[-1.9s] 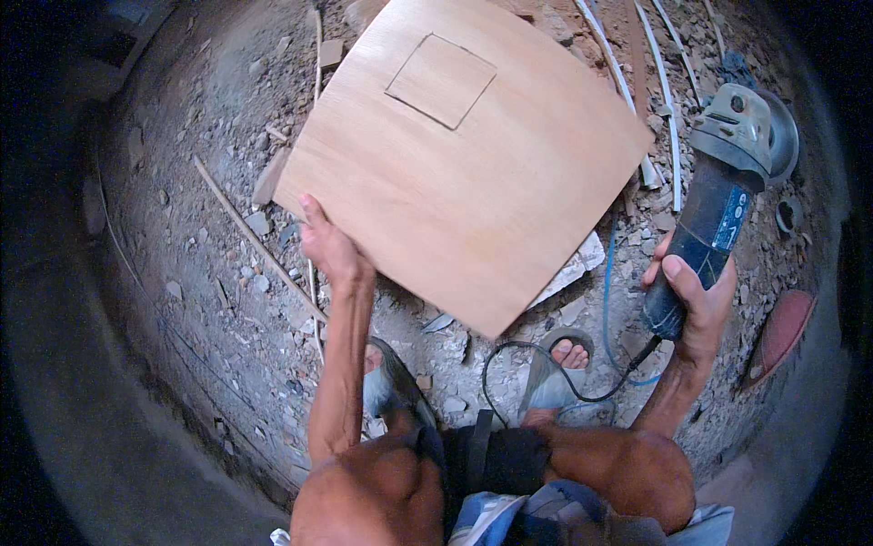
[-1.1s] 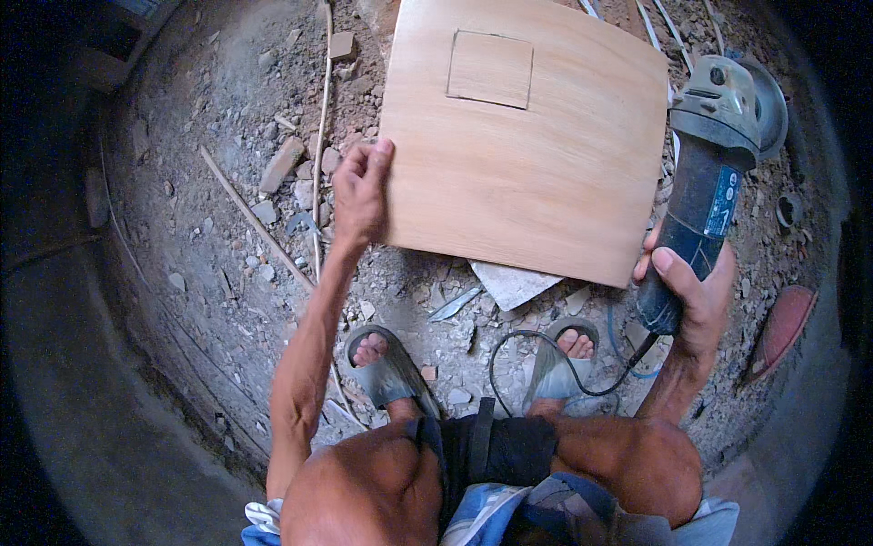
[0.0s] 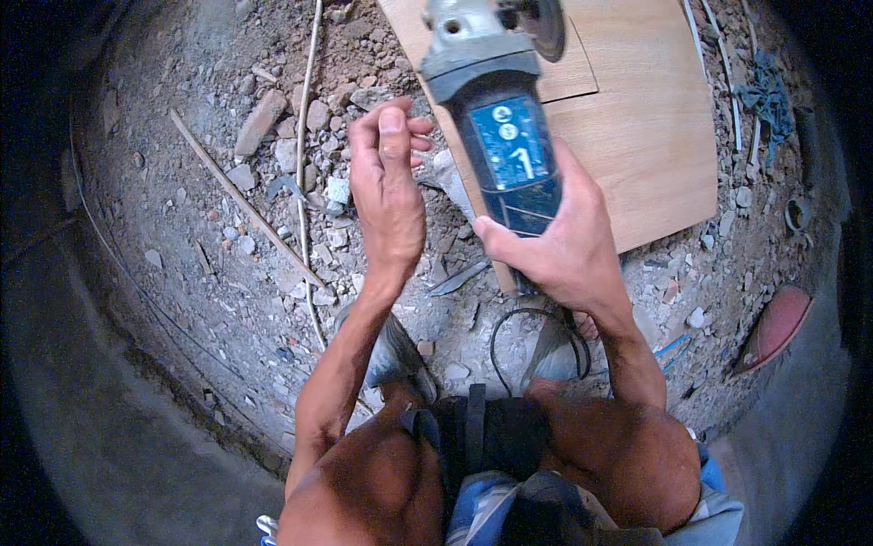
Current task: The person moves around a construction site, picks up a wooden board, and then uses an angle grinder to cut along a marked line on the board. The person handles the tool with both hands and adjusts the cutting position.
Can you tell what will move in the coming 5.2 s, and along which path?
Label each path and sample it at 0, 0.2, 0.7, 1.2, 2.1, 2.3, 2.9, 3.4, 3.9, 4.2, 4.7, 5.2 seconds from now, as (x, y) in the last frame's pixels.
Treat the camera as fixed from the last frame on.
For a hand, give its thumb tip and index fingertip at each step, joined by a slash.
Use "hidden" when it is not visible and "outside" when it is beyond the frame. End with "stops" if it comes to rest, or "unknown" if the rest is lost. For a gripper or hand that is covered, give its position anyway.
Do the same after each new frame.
blue corded angle grinder: (505, 126) (473, 130) (476, 136) (476, 138) (474, 136) (475, 135) (474, 136) (474, 139) (475, 141) (480, 144) (481, 152) (483, 162)
left hand: (399, 112)/(406, 109) (462, 130)/(437, 123) (480, 139)/(433, 128) (477, 138)/(435, 127) (476, 136)/(437, 125) (476, 136)/(438, 126) (476, 138)/(439, 127) (476, 139)/(435, 130) (479, 143)/(443, 133) (481, 146)/(446, 136) (484, 154)/(450, 143) (486, 164)/(454, 153)
right hand: (487, 220)/(519, 164) (465, 218)/(489, 160) (463, 213)/(492, 168) (464, 214)/(493, 174) (461, 214)/(489, 172) (465, 219)/(485, 163) (468, 222)/(488, 168) (463, 220)/(491, 177) (467, 226)/(491, 177) (472, 231)/(492, 180) (470, 237)/(498, 191) (473, 247)/(502, 200)

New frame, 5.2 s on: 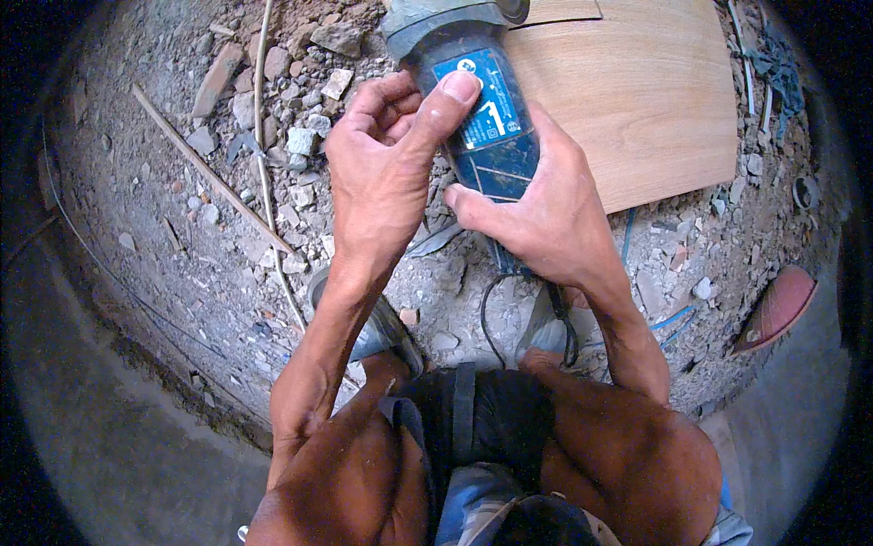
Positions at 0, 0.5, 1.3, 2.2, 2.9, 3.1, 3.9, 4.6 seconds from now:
left hand: (472, 84)/(434, 82) (477, 96)/(441, 95) (477, 96)/(455, 96) (484, 95)/(454, 90) (479, 89)/(454, 88) (477, 86)/(453, 86) (480, 84)/(454, 88) (476, 77)/(450, 81)
right hand: (458, 192)/(495, 139) (466, 203)/(493, 142) (467, 202)/(498, 144) (469, 197)/(495, 125) (470, 195)/(494, 129) (468, 193)/(493, 126) (467, 187)/(489, 118) (466, 184)/(487, 115)

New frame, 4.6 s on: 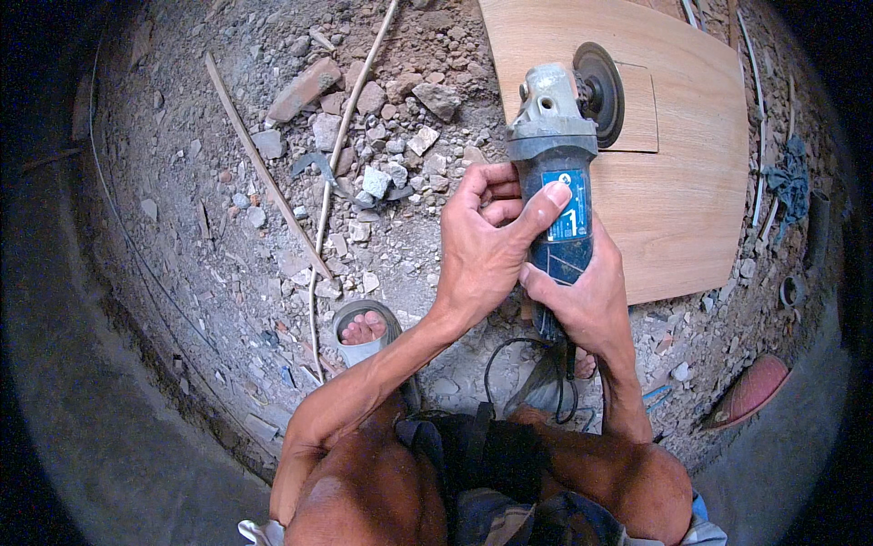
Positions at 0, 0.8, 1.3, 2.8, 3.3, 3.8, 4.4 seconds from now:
blue corded angle grinder: (557, 184) (557, 181) (554, 187) (554, 198) (554, 201) (553, 202) (554, 192)

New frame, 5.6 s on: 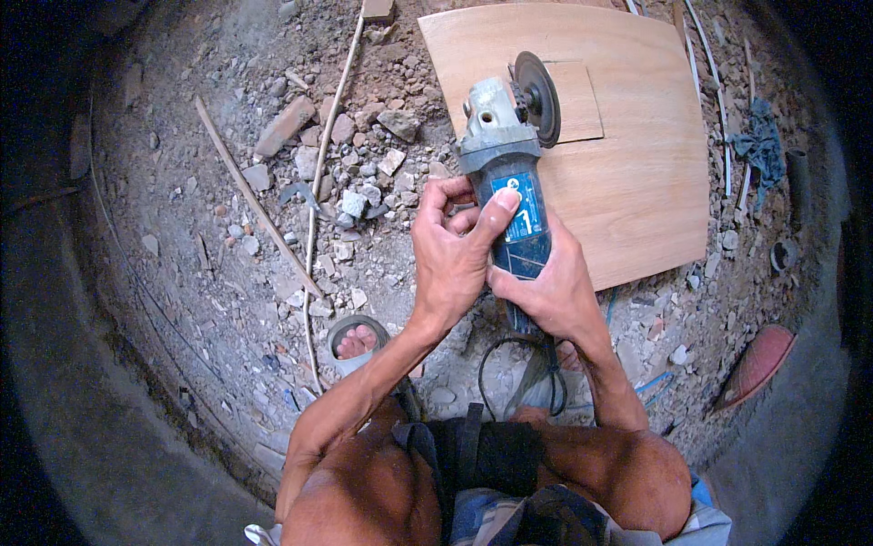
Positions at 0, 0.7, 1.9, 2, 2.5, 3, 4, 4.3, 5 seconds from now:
wood-grain board with square cut marks: (578, 147) (578, 147) (545, 165) (550, 168) (512, 153) (581, 120) (565, 96) (568, 95) (575, 145)
blue corded angle grinder: (509, 191) (721, 207) (757, 237) (761, 241) (760, 246) (767, 242) (696, 214) (638, 203) (506, 224)
left hand: (507, 194)/(482, 186) (473, 189)/(450, 181) (431, 57)/(393, 71) (440, 60)/(403, 79) (334, 120)/(327, 146) (428, 148)/(433, 175) (449, 56)/(448, 79) (449, 58)/(445, 83) (383, 149)/(401, 152)
right hand: (488, 269)/(509, 219) (670, 252)/(673, 243) (716, 276)/(708, 263) (716, 281)/(709, 266) (727, 290)/(719, 273) (718, 288)/(709, 268) (643, 284)/(662, 253) (596, 281)/(621, 230) (498, 302)/(523, 252)

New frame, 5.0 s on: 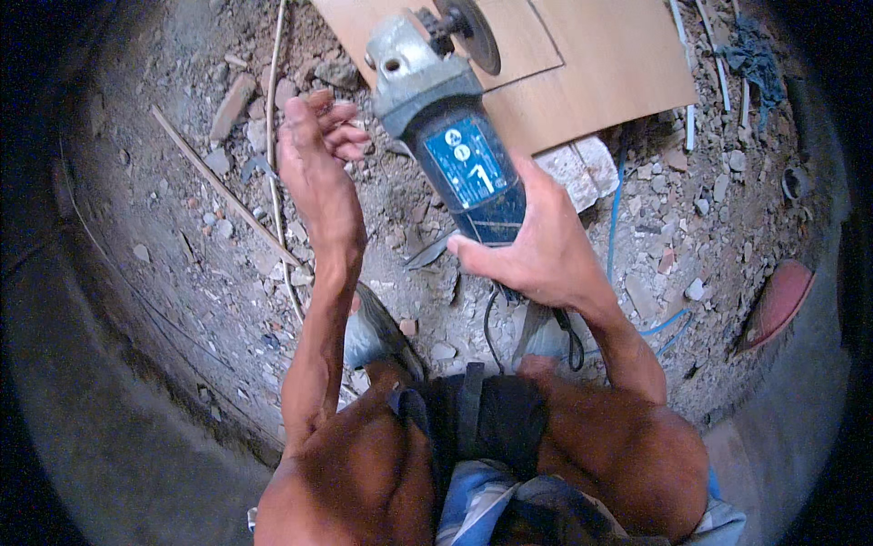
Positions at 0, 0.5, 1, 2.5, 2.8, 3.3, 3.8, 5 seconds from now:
left hand: (295, 100)/(330, 100) (434, 132)/(403, 118) (419, 122)/(410, 118) (431, 125)/(404, 120) (431, 131)/(402, 128) (436, 135)/(406, 132) (442, 145)/(418, 139) (450, 159)/(425, 145)
right hand: (457, 242)/(483, 180) (443, 233)/(464, 170) (442, 230)/(463, 166) (442, 230)/(463, 168) (444, 232)/(464, 170) (447, 236)/(466, 175) (452, 245)/(469, 182) (451, 253)/(477, 195)

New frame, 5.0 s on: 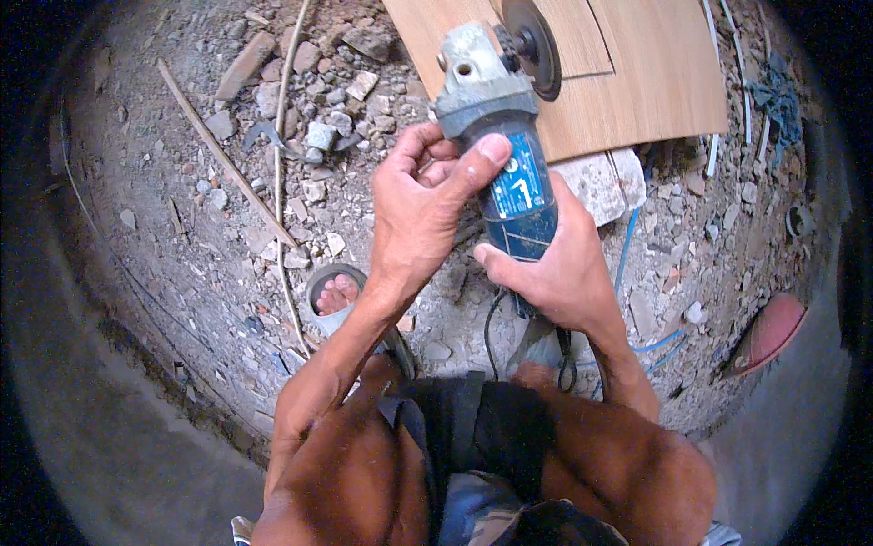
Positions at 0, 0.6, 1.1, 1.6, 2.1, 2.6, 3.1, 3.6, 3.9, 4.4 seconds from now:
blue corded angle grinder: (502, 157) (505, 151) (505, 150) (505, 146) (504, 143) (505, 141) (504, 139) stops
left hand: (504, 147)/(468, 130) (506, 139)/(472, 126) (502, 132)/(477, 123) (502, 131)/(477, 122) (500, 127)/(475, 120) (504, 123)/(475, 121) stops
right hand: (484, 249)/(515, 191) (486, 246)/(518, 181) (490, 243)/(517, 176) (491, 240)/(516, 171) (490, 238)/(514, 168) (489, 237)/(515, 169) stops

